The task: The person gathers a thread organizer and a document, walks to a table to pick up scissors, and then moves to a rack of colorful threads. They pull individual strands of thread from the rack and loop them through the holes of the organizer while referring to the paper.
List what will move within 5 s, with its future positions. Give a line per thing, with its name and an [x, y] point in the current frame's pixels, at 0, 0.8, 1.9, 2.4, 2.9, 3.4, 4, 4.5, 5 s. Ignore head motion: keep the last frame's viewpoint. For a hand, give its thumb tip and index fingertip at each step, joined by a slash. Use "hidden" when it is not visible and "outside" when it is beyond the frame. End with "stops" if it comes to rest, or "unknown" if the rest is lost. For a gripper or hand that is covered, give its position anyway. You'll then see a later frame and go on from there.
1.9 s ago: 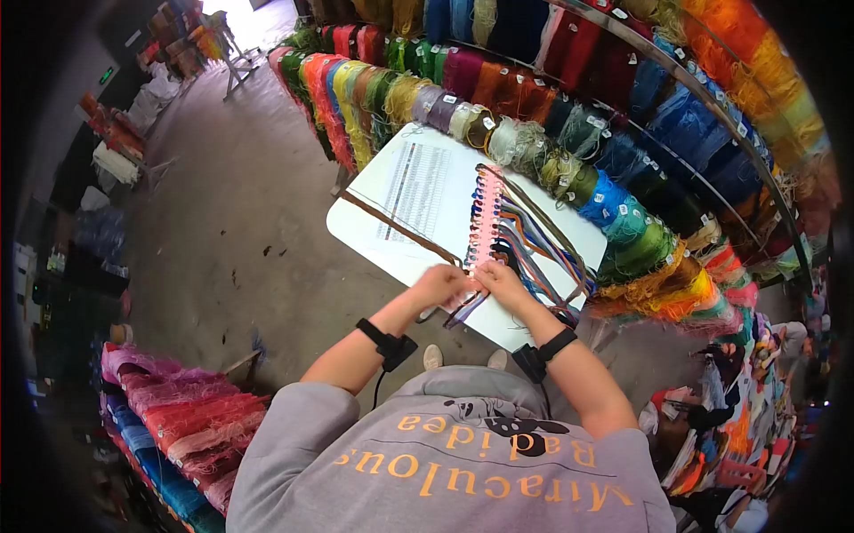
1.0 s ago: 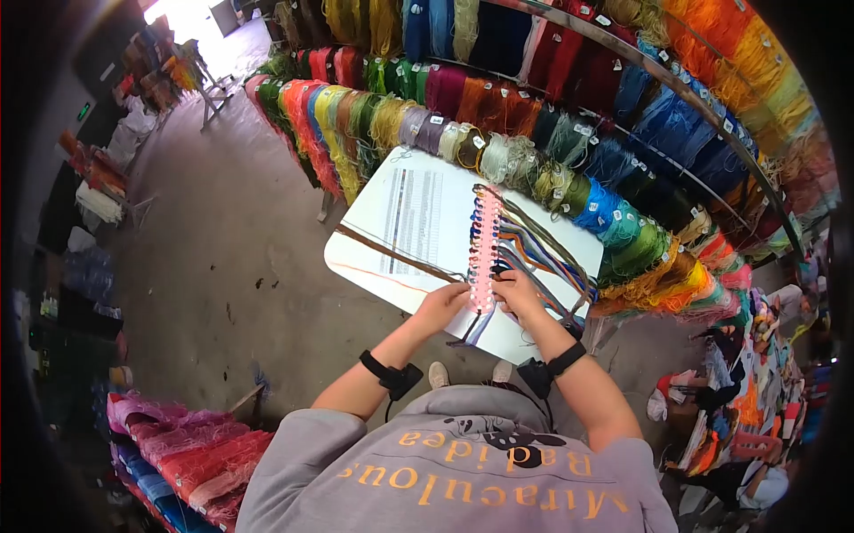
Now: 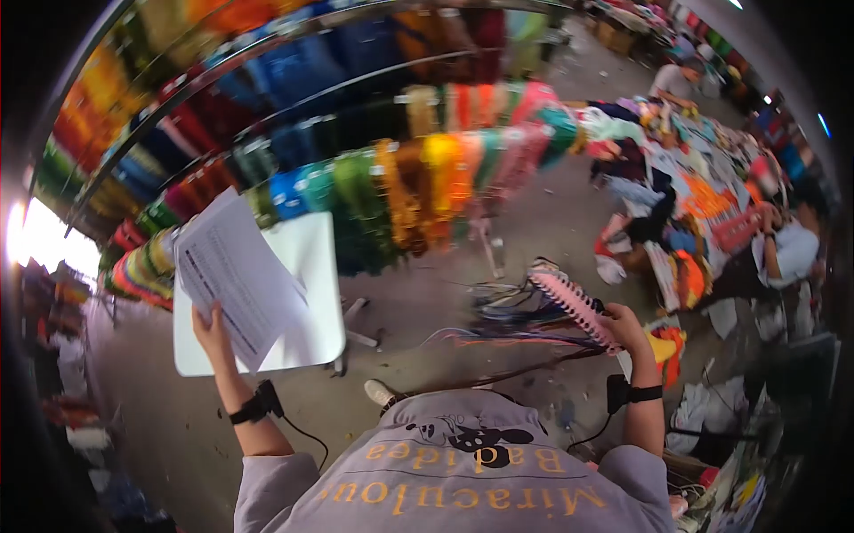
pink organizer filled with threads: [576, 309] [657, 235] [583, 11] outside outside outside outside [639, 21] [668, 43]
printed paper sheets: [240, 277] [663, 195] [565, 17] outside outside outside outside [643, 14] [677, 34]
left hand: [215, 303]/[205, 293] [658, 188]/[659, 188] [557, 10]/[557, 10] outside outside outside outside [642, 12]/[644, 14] [673, 30]/[676, 33]
right hand: [600, 320]/[604, 318] [675, 232]/[676, 236] [604, 13]/[603, 15] outside outside outside outside [645, 15]/[644, 17] [678, 45]/[678, 47]

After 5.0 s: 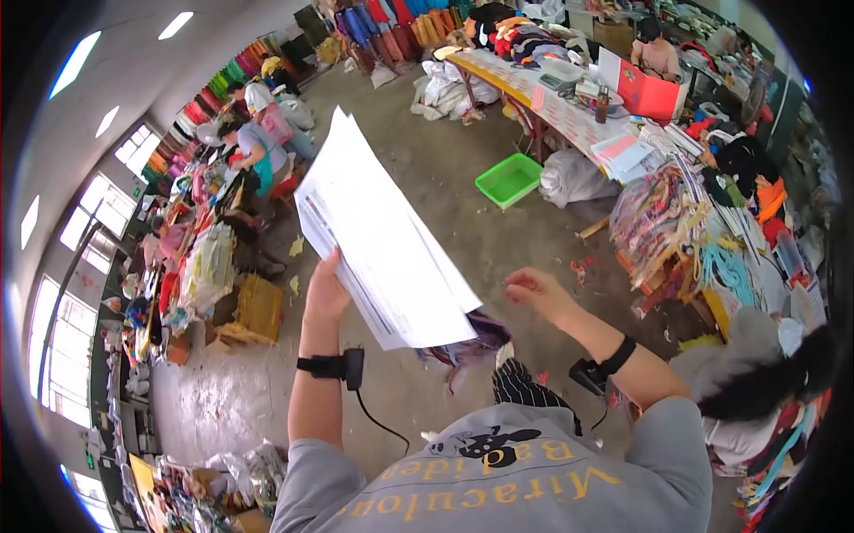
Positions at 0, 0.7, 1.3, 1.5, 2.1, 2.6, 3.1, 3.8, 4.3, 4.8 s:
pink organizer filled with threads: [467, 340] [431, 124] [464, 55] [471, 39] [479, 3] [505, 73] stops
printed paper sheets: [380, 240] [389, 157] [392, 118] [390, 110] [395, 93] [434, 57] [436, 66] [453, 60] [462, 60] [466, 57]
black-handled scissors: hidden hidden [568, 95] [568, 95] [568, 95] [568, 95] [568, 95] [568, 95] [566, 95] [522, 86]
left hand: [337, 252]/[358, 237] [364, 155]/[370, 157] [380, 111]/[381, 117] [379, 105]/[380, 110] [391, 89]/[391, 91] [427, 50]/[428, 54] [427, 58]/[428, 61] [446, 51]/[446, 55] [456, 51]/[456, 54] [460, 49]/[460, 53]
right hand: [510, 291]/[506, 284] [444, 106]/[447, 111] [468, 42]/[469, 45] [473, 29]/[473, 31] [485, 6]/[486, 8] [508, 72]/[511, 74] [519, 62]/[520, 61] [532, 68]/[533, 67] [563, 93]/[567, 95] [516, 84]/[520, 87]

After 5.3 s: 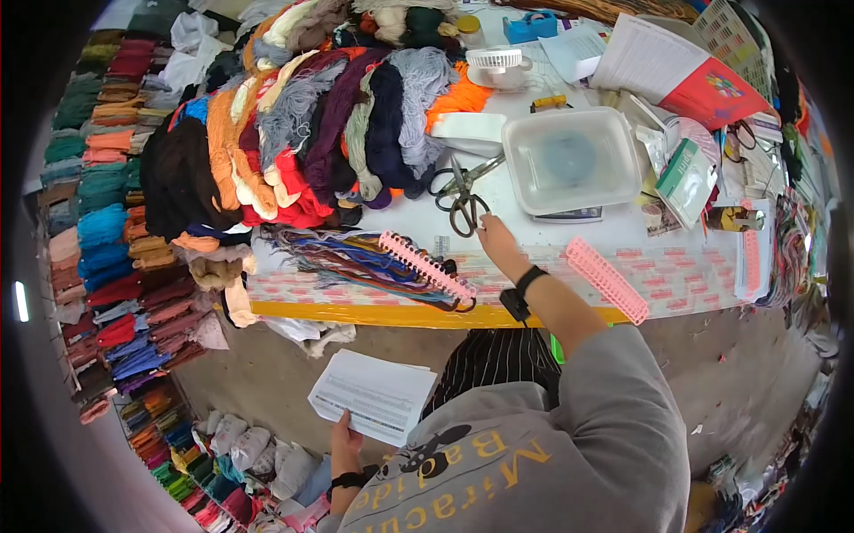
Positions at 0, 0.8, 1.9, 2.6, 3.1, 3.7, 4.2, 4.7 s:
printed paper sheets: [372, 396] [374, 366] [373, 423] [580, 441] [723, 494] [769, 484] hidden hidden
empty pink thread organizer: [606, 280] [609, 281] [568, 296] [687, 451] [713, 502] [755, 490] hidden hidden
spare empty pink thread organizer: [607, 282] [610, 286] [574, 290] [574, 290] [574, 290] hidden hidden hidden
left hand: [346, 410]/[348, 403] [344, 380]/[346, 369] [349, 434]/[349, 424] [584, 440]/[587, 426] [728, 490]/[731, 484] unknown
right hand: [479, 229]/[481, 221] [619, 289]/[627, 275] [546, 302]/[550, 297] [687, 464]/[689, 461] [710, 511]/[713, 509] [754, 497]/[755, 496] unknown

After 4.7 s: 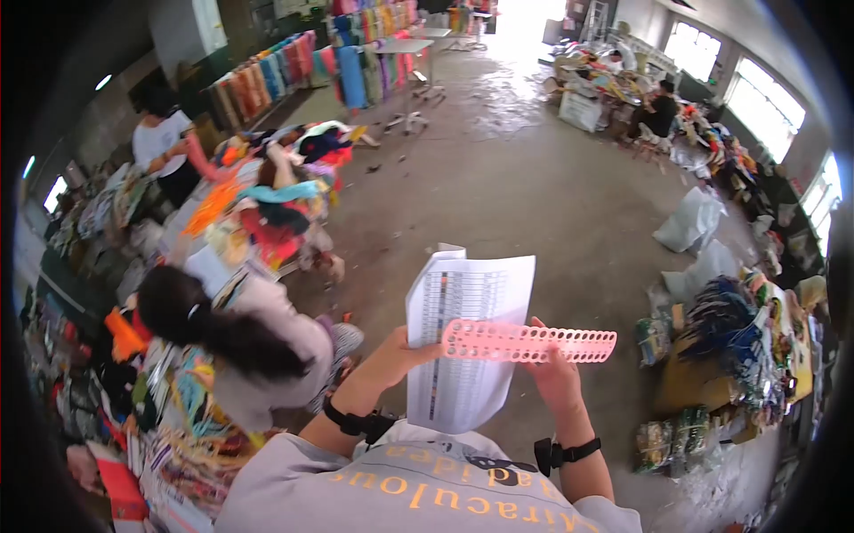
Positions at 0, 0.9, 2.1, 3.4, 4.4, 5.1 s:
printed paper sheets: [467, 341] [467, 100] [366, 65] [259, 88] [300, 46] [336, 48]
empty pink thread organizer: [528, 342] [485, 107] [376, 60] [262, 71] [304, 51] [337, 49]
left hand: [443, 351]/[451, 328] [453, 95]/[451, 98] [364, 61]/[362, 64] [264, 70]/[261, 76] [293, 44]/[294, 45] [335, 40]/[335, 45]
right hand: [557, 346]/[545, 326] [499, 101]/[492, 99] [381, 47]/[379, 50] [264, 64]/[259, 65] [309, 47]/[312, 43] [336, 46]/[340, 44]

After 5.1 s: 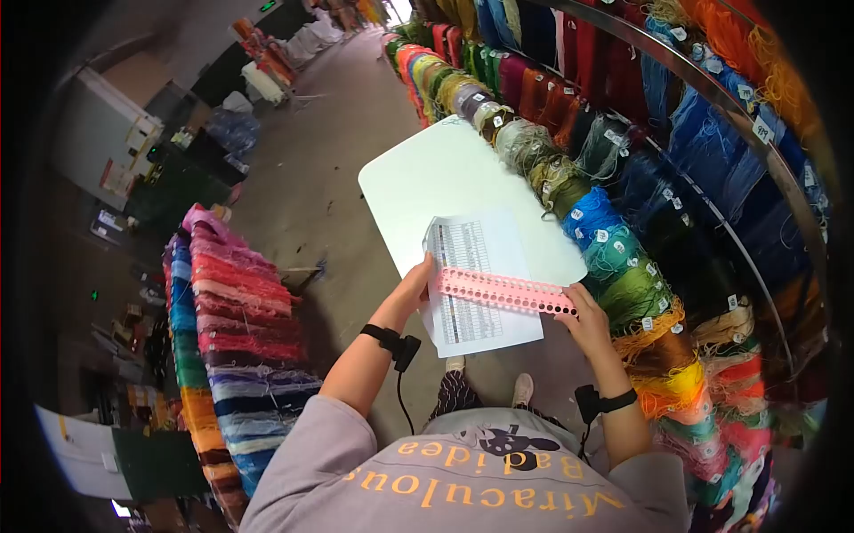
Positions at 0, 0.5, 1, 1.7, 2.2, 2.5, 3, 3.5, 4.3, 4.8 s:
empty pink thread organizer: [507, 293] [457, 291] stops
brown thread strands: hidden hidden [663, 363] [658, 359] [645, 386] [653, 391] [642, 394] [577, 382] [246, 293] [223, 267]
left hand: [430, 250]/[447, 264] [392, 260]/[398, 255] [439, 247]/[448, 244] [498, 307]/[507, 301] [624, 371]/[628, 374] [656, 379]/[654, 396] [659, 372]/[658, 386] [540, 392]/[532, 400] [253, 302]/[262, 305] [238, 281]/[247, 282]
right hand: [559, 317]/[568, 292] [510, 301]/[514, 280] [651, 378]/[653, 375] [654, 360]/[654, 359] [648, 400]/[646, 399] [645, 408]/[639, 407] [643, 406]/[636, 405] [610, 392]/[614, 385] [240, 290]/[250, 295] [204, 253]/[211, 258]

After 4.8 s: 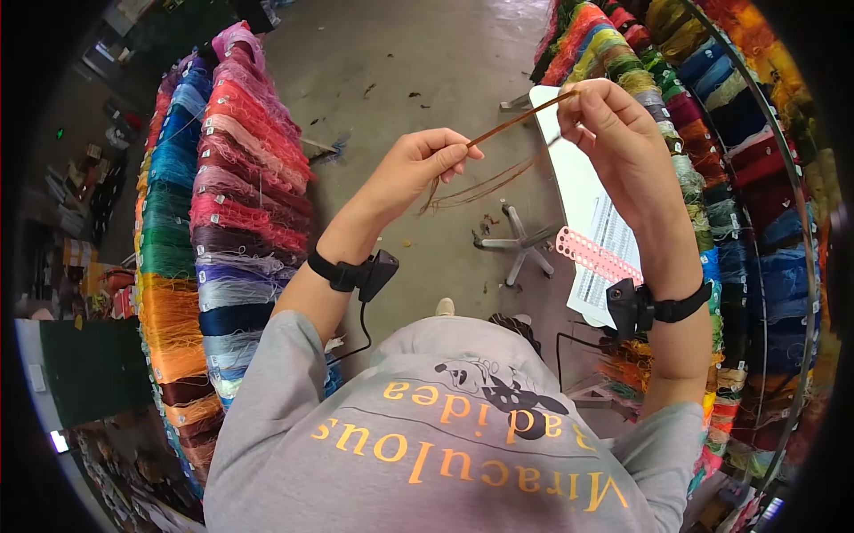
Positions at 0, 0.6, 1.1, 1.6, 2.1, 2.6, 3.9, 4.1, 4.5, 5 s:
brown thread strands: [518, 121] [642, 244] [631, 269] [633, 268] [633, 269] [618, 254] [529, 189] [519, 210] [578, 239] [578, 239]
left hand: [467, 149]/[478, 159] [528, 222]/[534, 228] [557, 236]/[561, 237] [562, 238]/[568, 240] [548, 228]/[551, 237] [522, 179]/[532, 179] [463, 155]/[465, 167] [468, 194]/[463, 205] [512, 224]/[506, 225] [524, 227]/[518, 225]
right hand: [591, 95]/[569, 104] [818, 307]/[818, 308] [574, 239]/[570, 240] [571, 240]/[573, 245] [569, 244]/[573, 240] [573, 242]/[574, 241] [592, 247]/[591, 240] [602, 249]/[600, 244] [647, 266]/[643, 263] [674, 263]/[671, 260]

